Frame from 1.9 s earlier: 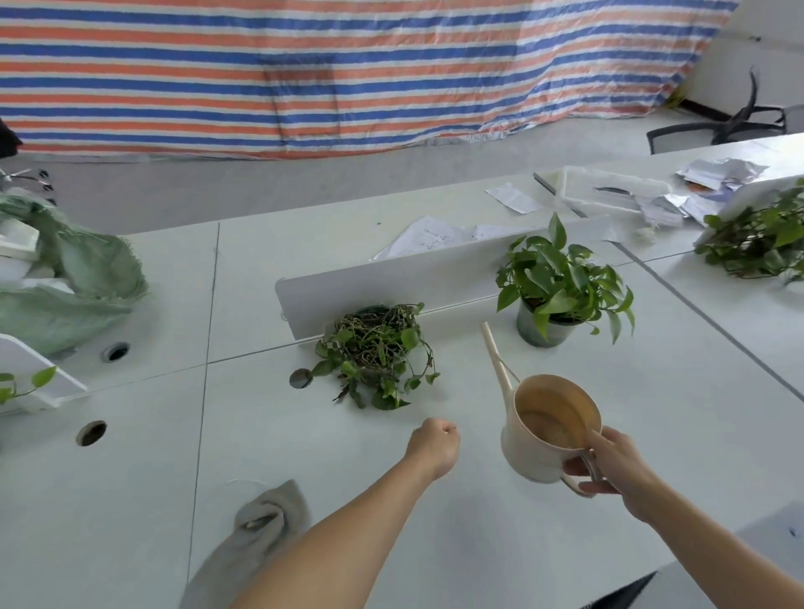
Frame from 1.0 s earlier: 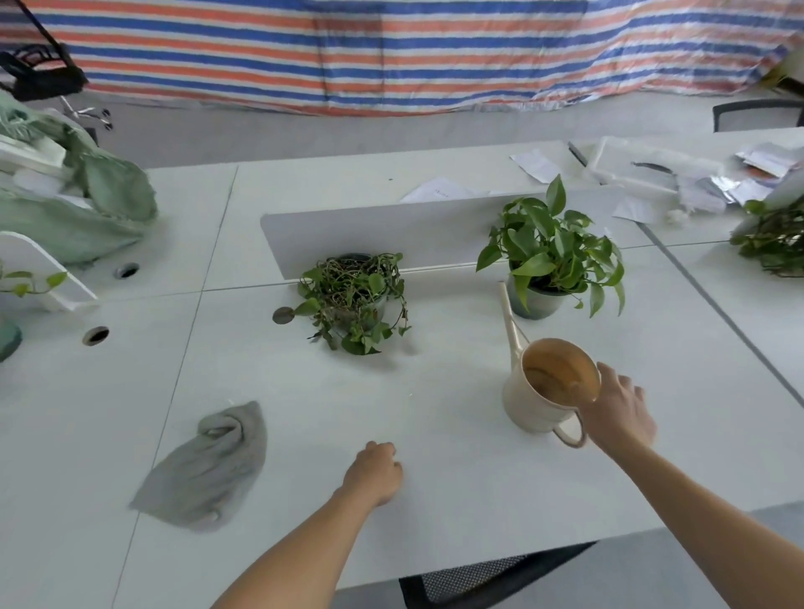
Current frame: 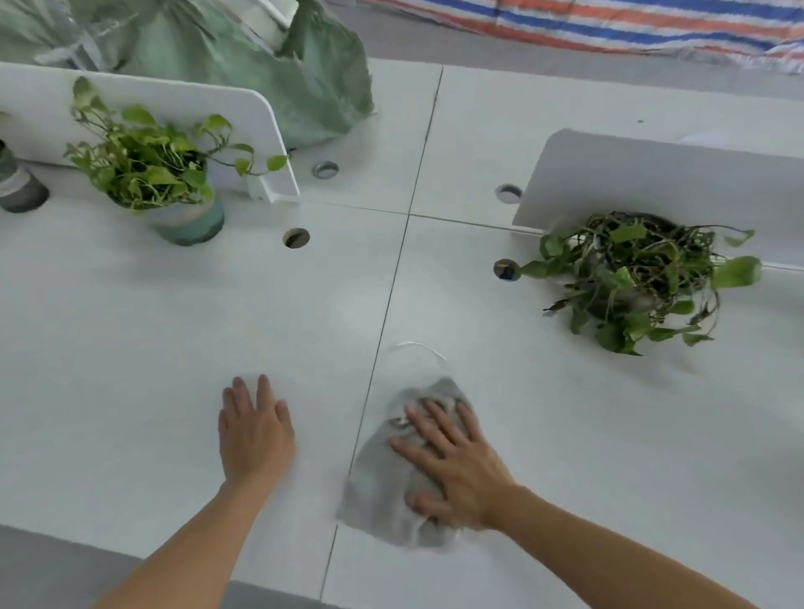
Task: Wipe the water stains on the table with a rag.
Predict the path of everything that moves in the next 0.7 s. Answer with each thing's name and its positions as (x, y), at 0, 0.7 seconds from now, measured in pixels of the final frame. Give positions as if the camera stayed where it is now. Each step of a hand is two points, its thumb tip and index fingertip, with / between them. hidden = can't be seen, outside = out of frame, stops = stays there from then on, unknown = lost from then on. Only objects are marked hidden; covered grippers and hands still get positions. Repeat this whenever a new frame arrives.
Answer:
gray rag: (404, 467) (407, 376)
right hand: (411, 497)/(400, 443) (403, 396)/(387, 355)

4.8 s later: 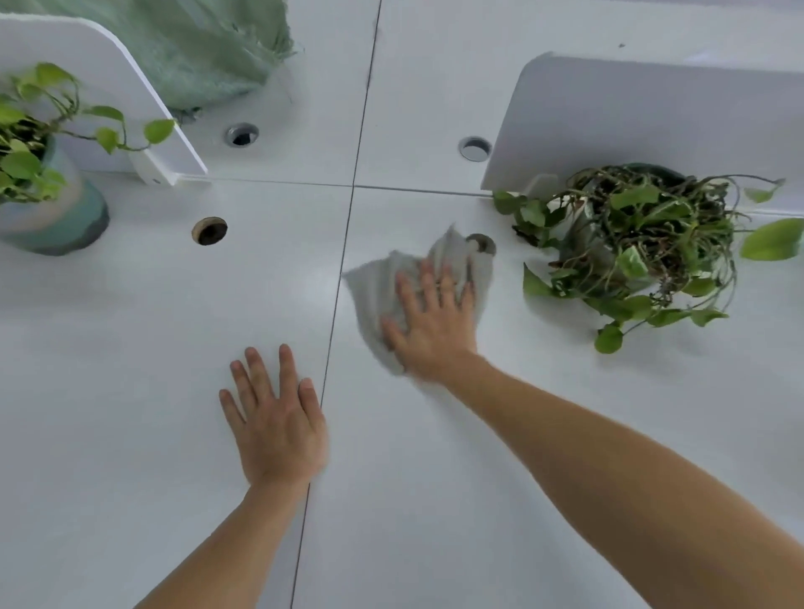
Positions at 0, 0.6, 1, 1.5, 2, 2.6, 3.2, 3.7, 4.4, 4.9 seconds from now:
gray rag: (417, 299) (448, 465) (480, 340) (640, 557) (650, 420) (742, 355) (771, 268) outside outside (722, 273)
withered potted plant: (643, 245) (643, 245) (643, 245) (643, 245) (643, 245) (643, 245) (643, 245) (645, 234) (623, 222) (600, 238)
left hand: (299, 384)/(277, 353) (289, 397)/(283, 360) (237, 523)/(205, 474) (252, 517)/(227, 472) (348, 466)/(337, 426) (515, 381)/(480, 353) (523, 373)/(476, 355) (635, 122)/(618, 151) (561, 153)/(554, 188) (471, 326)/(436, 309)
right hand: (385, 315)/(404, 268) (409, 493)/(425, 424) (424, 335)/(460, 301) (606, 552)/(616, 484) (626, 417)/(634, 365) (695, 353)/(707, 311) (668, 322)/(701, 243) (736, 290)/(686, 295) (726, 171)/(661, 222) (645, 325)/(638, 303)

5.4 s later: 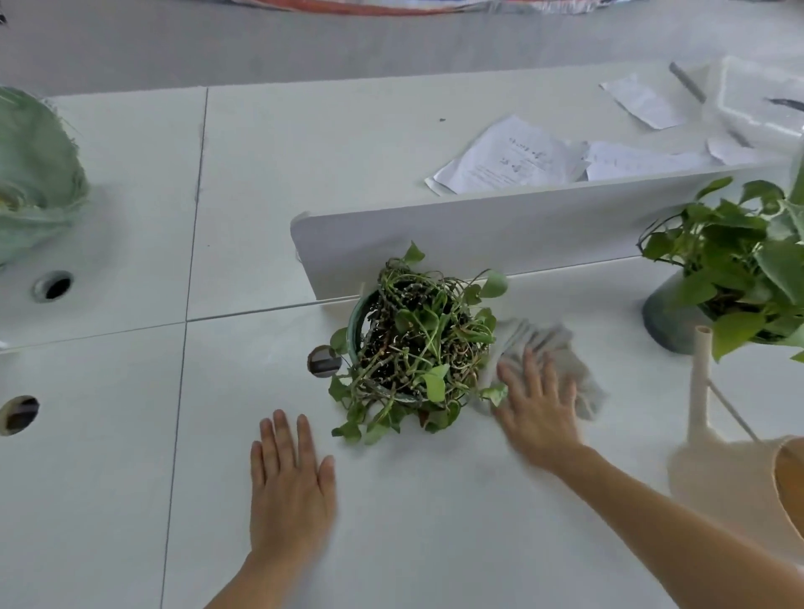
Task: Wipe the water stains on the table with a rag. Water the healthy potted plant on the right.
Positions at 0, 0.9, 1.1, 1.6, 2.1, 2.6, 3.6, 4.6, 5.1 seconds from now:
beige watering can: (744, 496) (744, 496) (744, 496) (744, 496) (744, 496) (744, 496) outside outside outside
gray rag: (544, 367) (402, 532) (271, 501) (239, 375) outside outside outside hidden hidden
left hand: (322, 457)/(293, 425) (427, 540)/(434, 497) (327, 482)/(324, 442) (287, 353)/(281, 319) (404, 602)/(389, 545) outside (704, 564)/(701, 536) outside outside
right hand: (492, 394)/(501, 358) (556, 442)/(570, 406) (554, 443)/(572, 408) (553, 443)/(572, 408) (567, 496)/(565, 451) outside outside outside outside

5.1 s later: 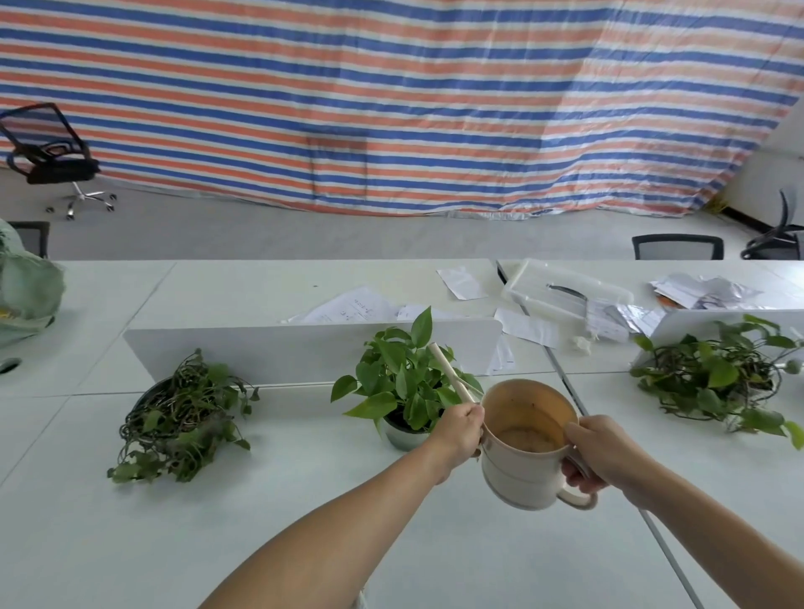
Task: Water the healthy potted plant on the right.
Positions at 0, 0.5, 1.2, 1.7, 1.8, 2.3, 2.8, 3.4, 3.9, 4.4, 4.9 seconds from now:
beige watering can: (526, 443) (531, 456) (541, 441) (529, 442) (529, 445) (543, 460) (548, 441) (532, 433) (547, 459) (555, 442) (537, 432)
left hand: (480, 406)/(491, 422) (479, 419)/(491, 437) (489, 402)/(502, 417) (476, 408)/(488, 425) (475, 411)/(488, 428) (489, 422)/(503, 439) (495, 403)/(509, 417) (479, 400)/(492, 414) (492, 424)/(505, 441) (502, 406)/(517, 420) (484, 398)/(497, 412)
right hand: (574, 438)/(567, 454) (578, 448)/(571, 466) (586, 431)/(581, 446) (573, 430)/(571, 446) (575, 434)/(571, 450) (592, 450)/(592, 465) (595, 432)/(592, 445) (578, 423)/(576, 434) (597, 451)/(596, 463) (605, 434)/(602, 446) (583, 423)/(582, 433)

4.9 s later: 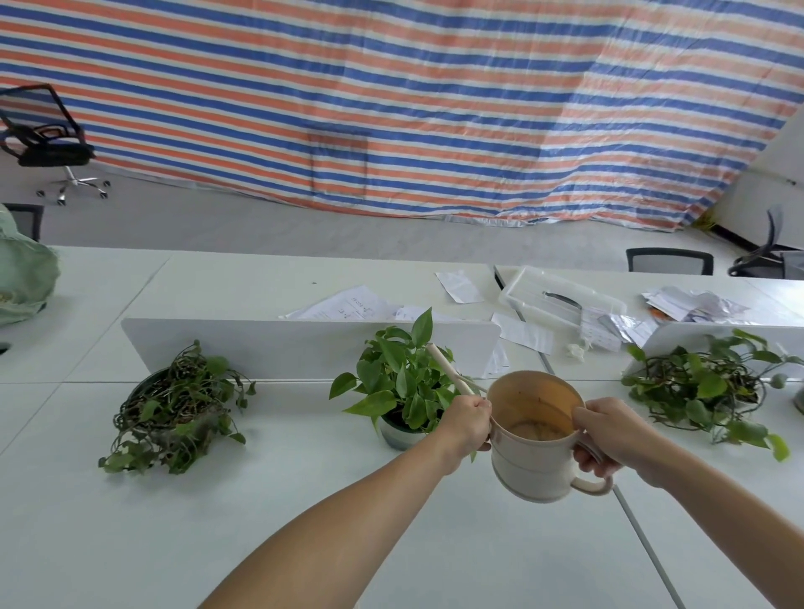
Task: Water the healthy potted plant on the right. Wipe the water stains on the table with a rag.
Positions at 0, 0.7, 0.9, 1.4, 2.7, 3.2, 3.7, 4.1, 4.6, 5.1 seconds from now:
beige watering can: (534, 434) (547, 459) (551, 455) (538, 430) (540, 450) (528, 438) (545, 462) (557, 494) (595, 506) (590, 505)
left hand: (485, 399)/(497, 413) (496, 421)/(510, 437) (500, 416)/(513, 433) (488, 392)/(501, 408) (488, 412)/(502, 427) (479, 402)/(491, 416) (497, 422)/(511, 437) (490, 471)/(499, 482) outside/(421, 599) outside
right hand: (582, 426)/(580, 436) (598, 450)/(598, 463) (602, 447)/(600, 459) (586, 419)/(583, 426) (587, 435)/(586, 447) (574, 425)/(572, 436) (594, 451)/(591, 464) (609, 504)/(600, 517) (635, 534)/(625, 536) (635, 518)/(652, 500)

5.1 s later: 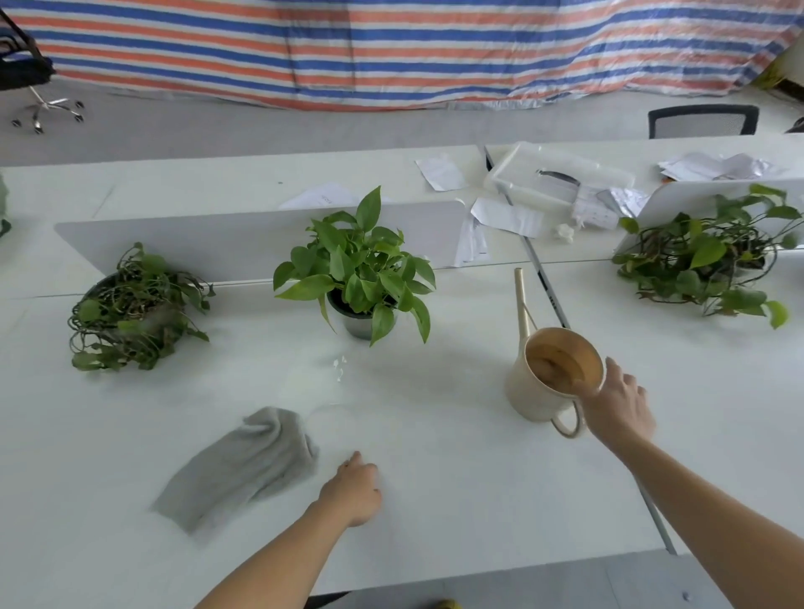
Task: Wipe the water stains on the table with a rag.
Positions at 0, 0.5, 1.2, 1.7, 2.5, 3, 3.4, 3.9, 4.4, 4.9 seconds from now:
gray rag: (239, 468) (248, 462) (304, 361) (306, 372) (285, 333) (360, 381) (287, 397) (277, 436) (270, 442) (270, 442)
left hand: (372, 483)/(373, 470) (231, 520)/(245, 485) (316, 355)/(316, 331) (320, 379)/(328, 356) (304, 329)/(289, 313) (388, 380)/(377, 360) (311, 390)/(289, 373) (293, 443)/(288, 421) (168, 370)/(171, 388) (92, 326)/(74, 320)
right hand: (581, 382)/(605, 365) (377, 440)/(383, 418) (405, 446)/(426, 425) (406, 441)/(429, 427) (404, 435)/(426, 422) (405, 440)/(425, 424) (408, 447)/(426, 428) (424, 444)/(432, 428) (384, 438)/(388, 406) (216, 364)/(221, 353)

